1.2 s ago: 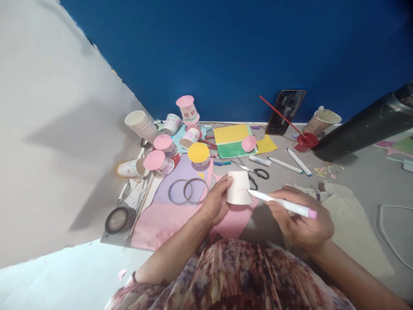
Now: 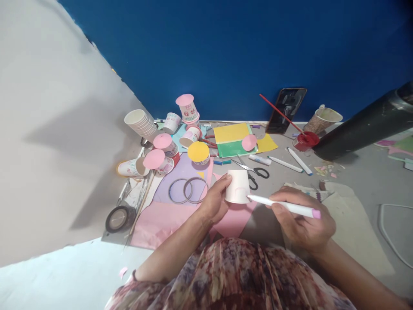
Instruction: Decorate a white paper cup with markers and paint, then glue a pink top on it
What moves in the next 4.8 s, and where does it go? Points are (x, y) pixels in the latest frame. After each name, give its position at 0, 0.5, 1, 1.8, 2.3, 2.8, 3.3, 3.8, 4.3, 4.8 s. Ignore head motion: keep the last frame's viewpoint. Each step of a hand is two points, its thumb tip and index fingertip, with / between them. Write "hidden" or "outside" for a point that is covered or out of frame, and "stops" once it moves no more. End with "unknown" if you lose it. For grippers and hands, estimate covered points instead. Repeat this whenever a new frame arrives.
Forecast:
white marker with pink end: (284, 206) (283, 202) (276, 205) (273, 213) (279, 209) (288, 203) (285, 209) (282, 210) (286, 205) (285, 205)
right hand: (272, 202)/(269, 203) (270, 198)/(267, 200) (267, 200)/(262, 204) (262, 206)/(258, 213) (269, 203)/(263, 206) (276, 199)/(271, 201) (274, 206)/(271, 209) (274, 207)/(271, 211) (275, 200)/(271, 203) (272, 201)/(269, 203)

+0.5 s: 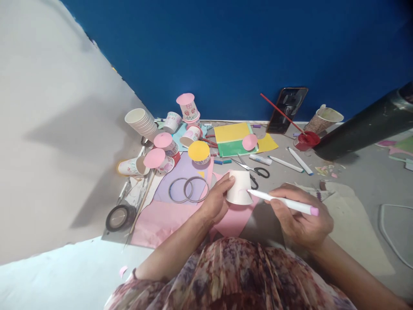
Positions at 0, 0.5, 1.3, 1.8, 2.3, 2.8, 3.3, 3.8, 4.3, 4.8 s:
white marker with pink end: (283, 201) (276, 205) (273, 213) (280, 208) (289, 203) (286, 209) (283, 210) (287, 204) (286, 204) (282, 205)
right hand: (271, 198)/(267, 199) (268, 200)/(263, 204) (263, 206)/(258, 212) (270, 203)/(264, 206) (276, 199)/(271, 200) (274, 205)/(272, 208) (275, 207)/(272, 210) (276, 199)/(272, 202) (273, 200)/(269, 203) (269, 200)/(266, 204)

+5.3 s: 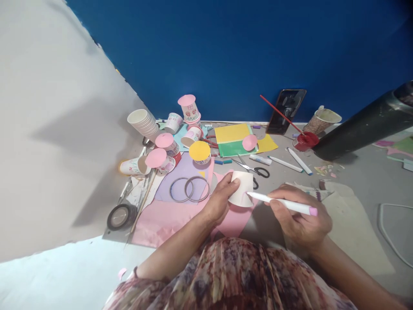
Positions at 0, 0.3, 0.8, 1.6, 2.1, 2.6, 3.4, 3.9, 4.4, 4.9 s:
white paper cup: (241, 189) (241, 189) (241, 188) (241, 189) (240, 188) (241, 189) (240, 188) (239, 188) (239, 182) (242, 180)
white marker with pink end: (282, 202) (279, 205) (287, 206) (285, 206) (286, 207) (282, 208) (278, 208) (280, 205) (286, 170) (286, 174)
left hand: (242, 179)/(245, 177) (242, 180)/(245, 177) (239, 177)/(241, 173) (239, 177)/(242, 175) (238, 176)/(242, 175) (239, 177)/(242, 175) (241, 177)/(242, 177) (239, 176)/(239, 174) (231, 170)/(243, 175) (241, 181)/(239, 164)
right hand: (271, 198)/(266, 202) (271, 199)/(265, 204) (274, 201)/(270, 205) (273, 203)/(270, 205) (276, 202)/(273, 206) (271, 203)/(268, 207) (269, 203)/(265, 208) (273, 202)/(268, 207) (290, 167)/(283, 170) (284, 168)/(281, 169)

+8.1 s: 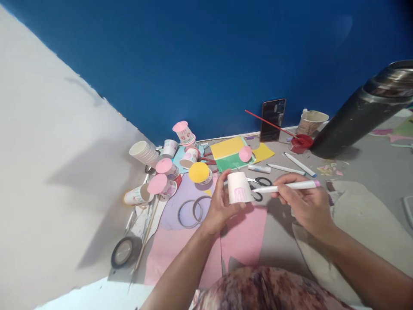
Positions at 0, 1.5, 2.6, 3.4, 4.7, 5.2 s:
white paper cup: (239, 188) (233, 181) (233, 185) stops
white marker with pink end: (286, 187) hidden (263, 193) (261, 197) stops
left hand: (249, 204)/(230, 171) (238, 193)/(222, 168) (240, 200)/(227, 169) stops
right hand: (275, 182)/(275, 186) (258, 202)/(250, 193) (264, 195)/(255, 192) (262, 198)/(254, 197) stops

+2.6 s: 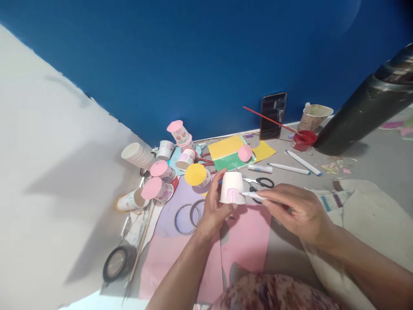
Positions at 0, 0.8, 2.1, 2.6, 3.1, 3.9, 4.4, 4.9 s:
white marker with pink end: (266, 197) (264, 201) (266, 199) (266, 203) (265, 202) (262, 197) (258, 206) (267, 207)
left hand: (240, 205)/(226, 171) (238, 205)/(225, 171) (241, 207)/(227, 172) (241, 208)/(228, 172) (240, 207)/(227, 172) (240, 199)/(222, 173) (233, 186)/(217, 173) (239, 194)/(220, 172)
right hand: (267, 198)/(257, 196) (264, 202)/(256, 201) (267, 200)/(258, 199) (267, 201)/(257, 203) (268, 202)/(258, 205) (260, 196)/(254, 195) (257, 210)/(255, 210) (291, 167)/(289, 166)

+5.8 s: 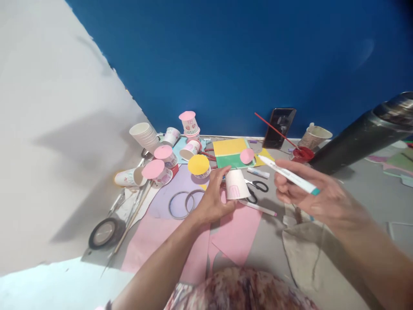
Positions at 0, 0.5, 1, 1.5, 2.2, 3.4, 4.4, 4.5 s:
white marker with teal end: (289, 175) (293, 154) (269, 155) (264, 165) (278, 185) (273, 190) (283, 189) (283, 187)
right hand: (298, 188)/(273, 169) (293, 151)/(283, 154) (275, 148)/(262, 153) (270, 156)/(258, 162) (265, 185)/(263, 189) (260, 189)/(260, 194) (267, 185)/(268, 194) (267, 184)/(268, 193)

